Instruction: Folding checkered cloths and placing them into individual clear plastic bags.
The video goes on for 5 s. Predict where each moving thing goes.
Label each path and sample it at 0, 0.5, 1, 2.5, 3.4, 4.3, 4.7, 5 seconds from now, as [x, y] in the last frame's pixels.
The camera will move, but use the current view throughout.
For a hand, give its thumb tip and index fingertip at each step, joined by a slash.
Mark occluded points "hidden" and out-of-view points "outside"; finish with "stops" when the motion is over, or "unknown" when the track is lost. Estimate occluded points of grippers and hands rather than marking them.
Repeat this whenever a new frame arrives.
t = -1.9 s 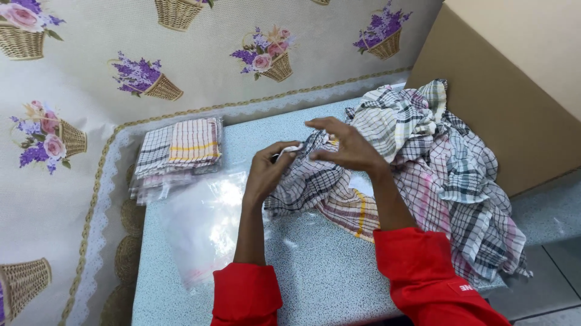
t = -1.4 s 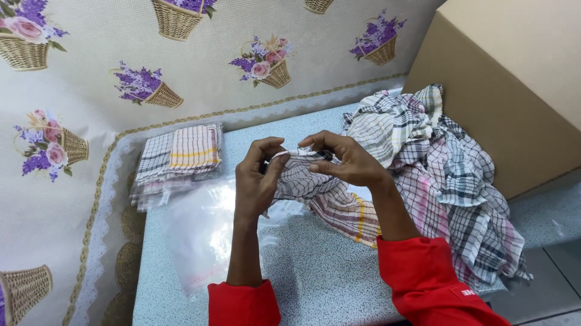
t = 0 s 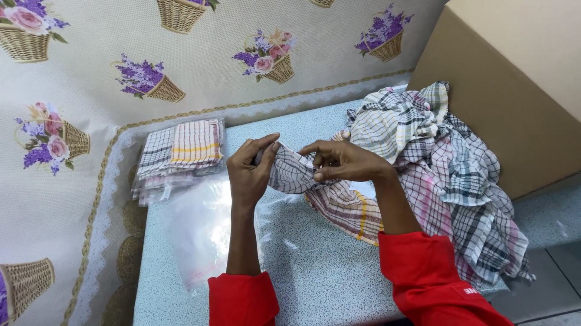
white cloth with black checks: [292, 172] [314, 158] [288, 151] [307, 172] [308, 169] [319, 204] [331, 180] [339, 180]
left hand: [276, 143]/[279, 132] [262, 159]/[268, 152] [187, 152]/[183, 145] [217, 142]/[213, 132] [220, 143]/[222, 135] [308, 155]/[301, 149] [288, 165]/[293, 155] [298, 187]/[298, 186]
right hand: [315, 175]/[300, 155] [339, 126]/[340, 121] [368, 133]/[371, 126] [382, 111]/[370, 97] [377, 108]/[376, 98] [312, 147]/[306, 148] [361, 112]/[355, 113] [396, 97]/[389, 100]

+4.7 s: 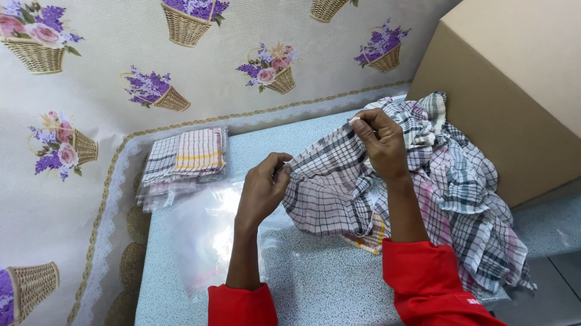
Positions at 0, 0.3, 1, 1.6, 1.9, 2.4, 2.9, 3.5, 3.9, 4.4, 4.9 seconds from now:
white cloth with black checks: [329, 186] [336, 185] [311, 183] [319, 226] [316, 210] [315, 226] [317, 228] [317, 230] [315, 228] [284, 212] [279, 199]
left hand: [287, 171]/[292, 161] [297, 193]/[297, 191] [244, 183]/[239, 181] [237, 160]/[234, 155] [258, 158]/[252, 156] [291, 163]/[286, 145] [294, 163]/[298, 156] [297, 167]/[303, 161] [304, 168]/[303, 158] [256, 152]/[258, 146] [243, 149]/[244, 143]
right hand: [357, 120]/[352, 121] [391, 106]/[385, 109] [419, 111]/[413, 115] [388, 123]/[388, 122] [356, 137]/[354, 121] [316, 164]/[300, 161] [311, 162]/[304, 162] [305, 166]/[305, 158] [304, 164]/[305, 159] [306, 165]/[306, 163] [317, 150]/[313, 147]

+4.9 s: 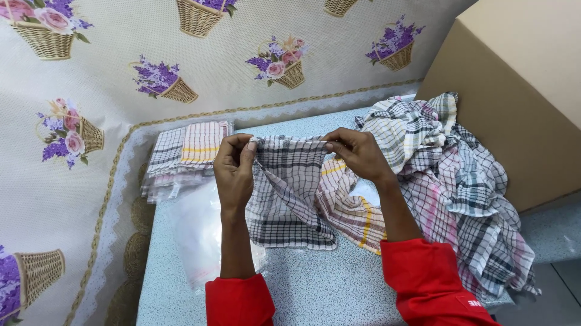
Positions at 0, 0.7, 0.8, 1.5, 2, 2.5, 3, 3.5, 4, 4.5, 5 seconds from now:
white cloth with black checks: [286, 195] [272, 200] [273, 201] [281, 195] [298, 180] [295, 222] [305, 212] [306, 200] [307, 196] [310, 177] [309, 169]
left hand: [252, 143]/[253, 137] [237, 141]/[237, 135] [239, 141]/[240, 135] [258, 144]/[259, 137] [246, 146]/[241, 138] [264, 153]/[261, 150] [271, 162]/[272, 158] [286, 166]/[287, 163] [275, 180]/[278, 172] [284, 184]/[284, 179] [278, 186]/[280, 183]
right hand: [326, 147]/[321, 144] [321, 177]/[324, 177] [345, 181]/[347, 180] [320, 158]/[317, 152] [335, 170]/[330, 165] [324, 151]/[321, 148] [320, 156]/[319, 155] [316, 157]/[319, 150] [314, 172]/[310, 167] [313, 172]/[310, 165] [292, 197]/[296, 186]

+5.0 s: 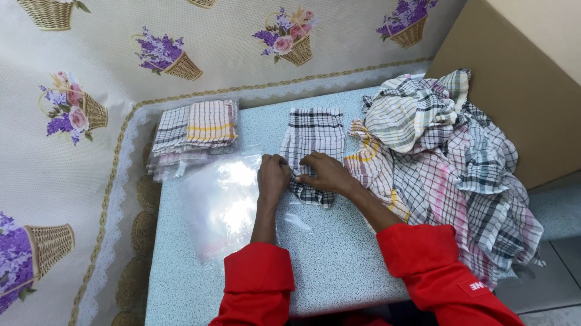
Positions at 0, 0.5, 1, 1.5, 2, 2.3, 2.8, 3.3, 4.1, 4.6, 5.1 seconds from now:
left hand: [282, 166]/[284, 164] [299, 171]/[289, 180] [300, 180]/[294, 175] [300, 153]/[297, 166] [287, 166]/[284, 157] [290, 161]/[288, 149] [291, 150]/[284, 154] [288, 152]/[284, 152] [279, 152]/[275, 147] [276, 151]/[275, 148] [280, 152]/[280, 151]
right hand: [297, 177]/[301, 167] [307, 158]/[308, 163] [307, 158]/[309, 154] [301, 171]/[300, 160] [330, 145]/[326, 137] [345, 143]/[348, 138] [339, 146]/[342, 142] [341, 142]/[341, 140] [333, 147]/[343, 132] stops

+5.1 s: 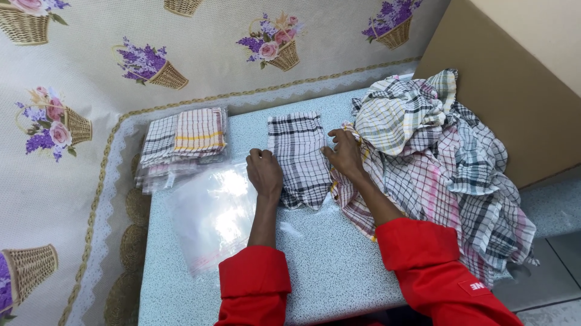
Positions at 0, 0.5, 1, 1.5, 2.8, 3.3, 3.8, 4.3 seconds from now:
white cloth with black checks: [300, 160] [299, 160] [299, 161] [298, 162] [301, 190] [301, 197] [300, 192] [299, 189]
left hand: [270, 158]/[270, 156] [285, 158]/[277, 153] [290, 159]/[286, 153] [300, 160]/[293, 153] [281, 162]/[277, 155] [284, 173]/[276, 165] [270, 161]/[270, 156] [268, 162]/[270, 155]
right hand: [326, 149]/[330, 135] [313, 160]/[308, 151] [312, 159]/[308, 153] [310, 152]/[307, 148] [317, 157]/[313, 154] [319, 172]/[318, 158] [324, 153]/[321, 148] [319, 145]/[320, 142]

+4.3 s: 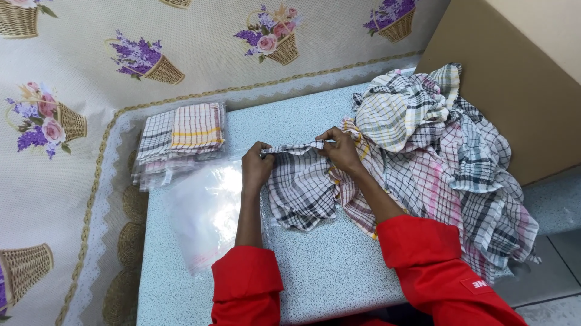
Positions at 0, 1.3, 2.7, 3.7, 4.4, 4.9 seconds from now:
white cloth with black checks: [300, 186] [300, 180] [296, 155] [290, 132] stops
left hand: [269, 158]/[271, 151] [274, 163]/[278, 158] [290, 164]/[293, 152] [289, 170]/[287, 161] [314, 173]/[314, 161] [316, 173]/[319, 162]
right hand: [321, 140]/[322, 137] [326, 150]/[313, 139] [303, 155]/[302, 146] [296, 165]/[299, 142] [318, 141]/[315, 139] [318, 137]/[316, 126]

